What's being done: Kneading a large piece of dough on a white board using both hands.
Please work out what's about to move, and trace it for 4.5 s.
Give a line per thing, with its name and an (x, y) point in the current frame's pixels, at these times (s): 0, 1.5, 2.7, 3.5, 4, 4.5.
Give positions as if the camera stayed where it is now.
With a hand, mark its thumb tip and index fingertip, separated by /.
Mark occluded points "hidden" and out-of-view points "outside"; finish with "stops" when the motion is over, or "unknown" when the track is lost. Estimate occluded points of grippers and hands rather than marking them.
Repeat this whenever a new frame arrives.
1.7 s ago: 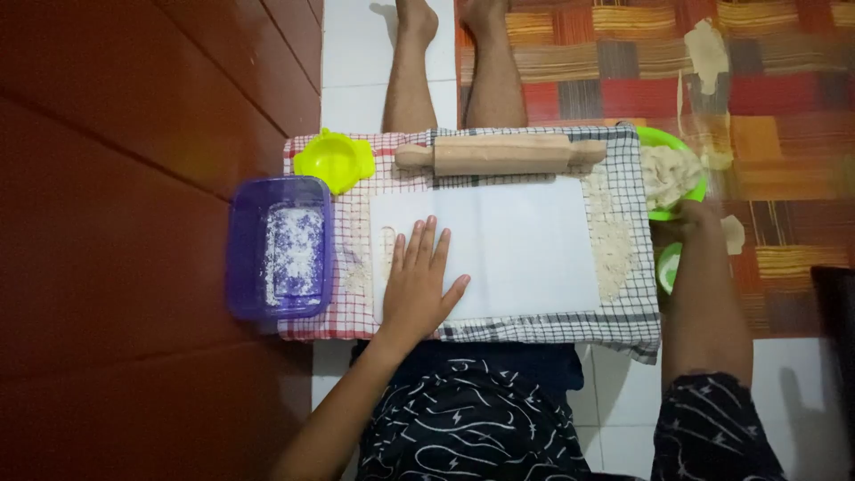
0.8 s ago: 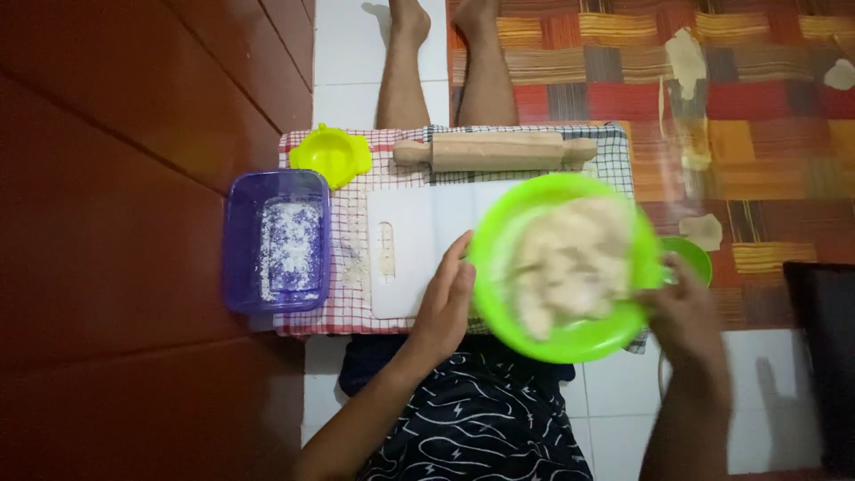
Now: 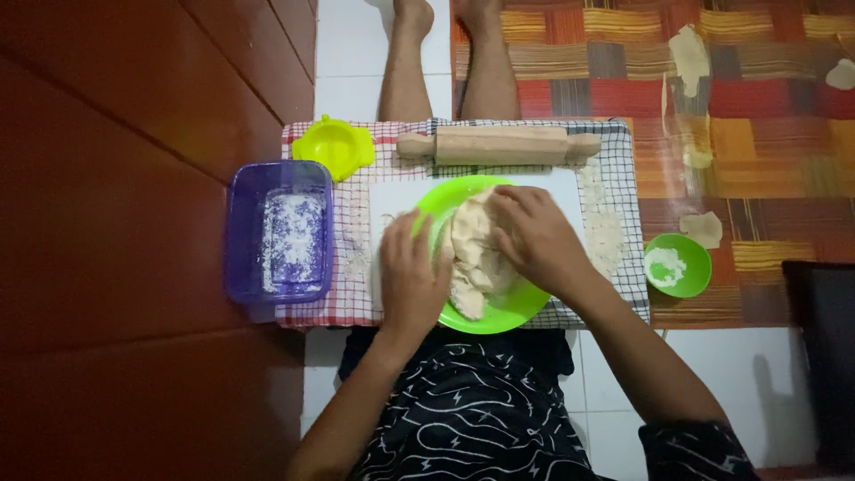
smooth large piece of dough: (484, 224) (480, 230) (506, 228) (499, 233) (554, 192) (529, 210)
rough floury lump of dough: (477, 271) (486, 276) (488, 271) (496, 277) (497, 257) (499, 253)
left hand: (445, 247)/(431, 214) (486, 263)/(461, 209) (476, 256)/(466, 213) (470, 265)/(469, 222) (465, 250)/(464, 213) (476, 257)/(474, 195)
right hand: (497, 230)/(488, 199) (489, 204)/(481, 197) (508, 227)/(515, 212) (508, 250)/(493, 218) (545, 202)/(543, 174) (551, 221)/(521, 182)

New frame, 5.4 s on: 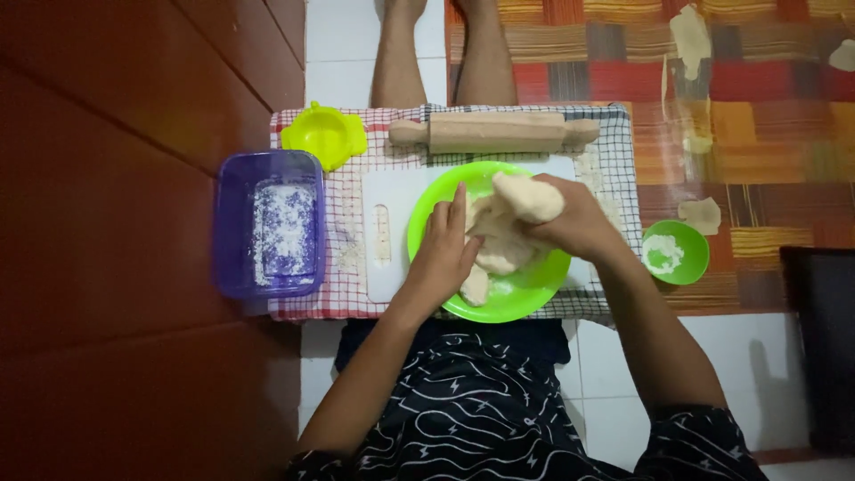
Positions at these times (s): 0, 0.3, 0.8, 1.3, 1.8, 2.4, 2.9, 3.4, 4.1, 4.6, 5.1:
smooth large piece of dough: (530, 199) (580, 176) (647, 161) (476, 224) (469, 232) (479, 235) (395, 228) (412, 226) (423, 226) (420, 225) (417, 230)
rough floury lump of dough: (498, 249) (504, 237) (508, 237) (544, 224) (544, 224) (544, 224) (544, 224) (495, 223) (502, 221) (502, 220) (507, 232)
left hand: (475, 242)/(461, 184) (476, 240)/(464, 184) (481, 241)/(466, 191) (423, 219)/(446, 173) (429, 214)/(456, 199) (467, 192)/(513, 192) (329, 189)/(363, 202) (342, 194)/(384, 200) (363, 187)/(394, 200) stops
right hand: (522, 235)/(521, 191) (560, 217)/(566, 177) (669, 177)/(615, 127) (526, 209)/(487, 190) (495, 216)/(493, 154) (496, 201)/(473, 198) (496, 258)/(507, 226) (454, 284)/(483, 265) (478, 280)/(489, 261) (529, 249)/(514, 240) (541, 186)/(525, 192)

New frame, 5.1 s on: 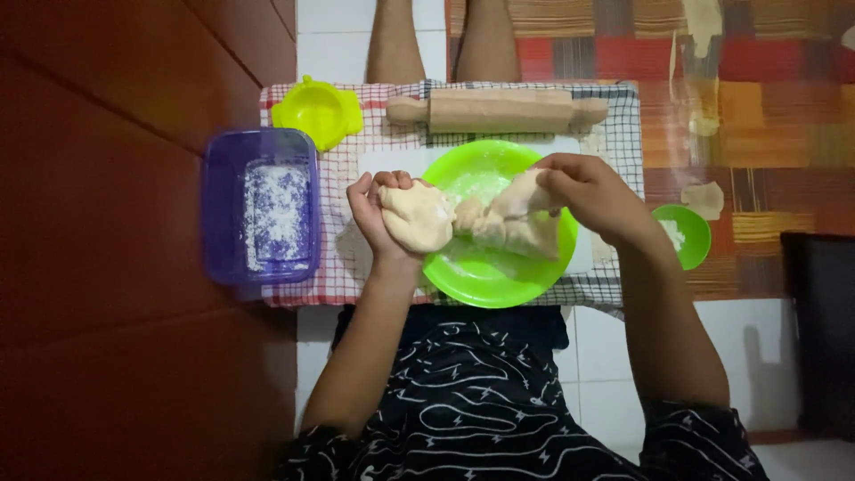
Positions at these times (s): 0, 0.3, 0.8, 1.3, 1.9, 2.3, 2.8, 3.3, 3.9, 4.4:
smooth large piece of dough: (417, 218) (418, 215) (414, 214) (415, 220) (416, 219) (439, 217) (445, 218) (481, 223) (477, 246) (461, 251)
rough floury lump of dough: (512, 220) (509, 224) (509, 222) (511, 208) (517, 201) (533, 190) stops
left hand: (364, 175)/(388, 188) (365, 173)/(388, 187) (363, 172)/(384, 184) (366, 176)/(386, 187) (368, 175)/(390, 187) (377, 179)/(420, 174) (412, 184)/(450, 175) (444, 211)/(469, 172) (438, 206)/(458, 173) (419, 181)/(442, 171)
right hand: (545, 174)/(528, 181) (512, 237)/(509, 191) (513, 230)/(515, 205) (535, 174)/(555, 144) (570, 171)/(587, 151) (469, 232)/(483, 200) (438, 256)/(449, 208) (531, 219)/(500, 215) (505, 179)/(474, 151) (491, 222)/(461, 224)

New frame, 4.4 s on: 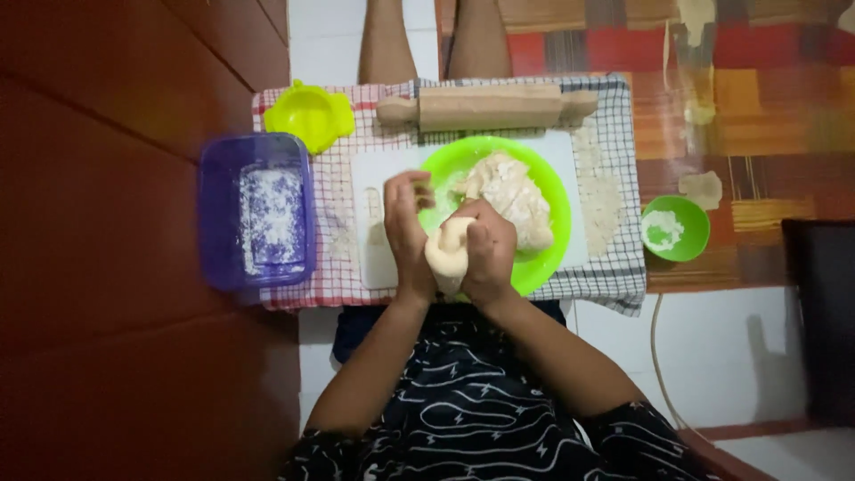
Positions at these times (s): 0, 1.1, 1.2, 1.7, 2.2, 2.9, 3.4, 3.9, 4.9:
large green plastic bowl: (489, 219) (481, 226) (492, 234) (739, 107) (636, 129) (649, 121) stops
smooth large piece of dough: (450, 251) (399, 175) (400, 178) (426, 182) (444, 194) (474, 205) (483, 191) (479, 193) (462, 190)
left hand: (405, 183)/(429, 171) (355, 169)/(411, 133) (353, 175)/(413, 136) (418, 166)/(446, 152) (443, 175)/(452, 163) (472, 198)/(409, 146) (374, 205)/(366, 154) (367, 214)/(370, 166) (462, 172)/(436, 147)
right hand: (477, 222)/(449, 224) (556, 230)/(553, 227) (566, 232)/(564, 228) (777, 155)/(785, 162) (656, 148)/(679, 152) (472, 205)/(472, 174) (515, 167)/(487, 151) (506, 184)/(483, 154) (490, 233)/(473, 193)

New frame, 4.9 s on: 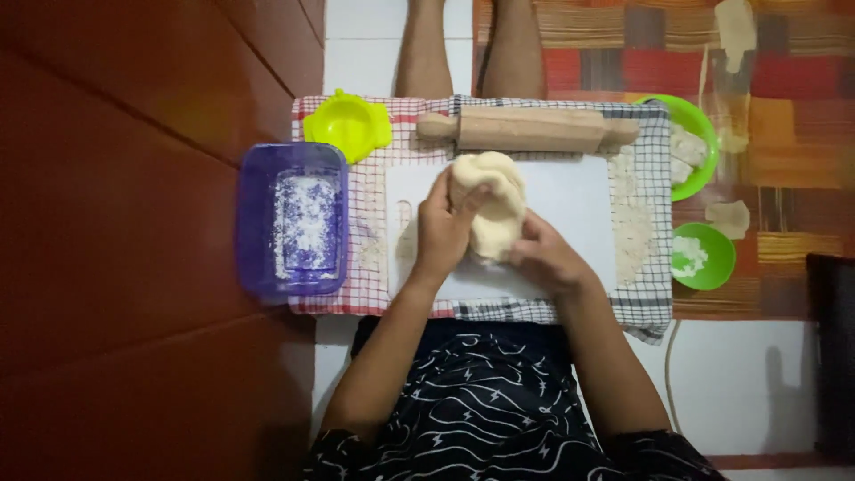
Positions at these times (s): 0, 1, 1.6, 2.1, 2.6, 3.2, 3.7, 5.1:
smooth large piece of dough: (489, 204) (497, 211) (486, 214) (480, 221) (474, 224) (467, 211) (458, 207) (492, 215)
left hand: (491, 188)/(467, 160) (508, 235)/(473, 167) (482, 218)/(473, 183) (488, 223)/(474, 181) (500, 240)/(476, 177) (474, 214)/(459, 177) (450, 190)/(444, 176) (450, 211)/(461, 177)
right hand: (514, 249)/(498, 206) (495, 221)/(505, 182) (522, 220)/(484, 206) (477, 242)/(479, 209) (472, 246)/(470, 220) (472, 238)/(469, 212) (458, 267)/(475, 188) (491, 242)/(507, 182)

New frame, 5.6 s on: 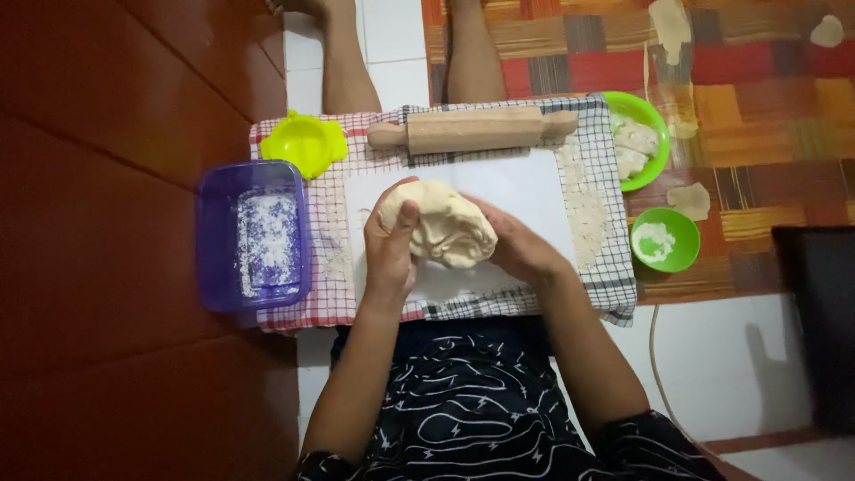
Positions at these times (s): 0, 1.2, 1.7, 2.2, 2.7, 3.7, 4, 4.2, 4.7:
smooth large piece of dough: (438, 223) (449, 231) (454, 239) (453, 232) (446, 238) (446, 240) (446, 238) (446, 236) (476, 245)
left hand: (416, 202)/(412, 180) (428, 229)/(447, 184) (451, 249)/(464, 209) (439, 239)/(444, 198) (441, 251)/(449, 206) (424, 233)/(444, 200) (443, 218)/(435, 186) (463, 235)/(441, 200) (433, 294)/(469, 219)
right hand: (486, 210)/(452, 193) (439, 238)/(441, 221) (443, 236)/(436, 224) (448, 234)/(451, 193) (444, 251)/(431, 216) (437, 263)/(435, 223) (470, 233)/(431, 212) (474, 221)/(440, 204) (526, 193)/(488, 228)

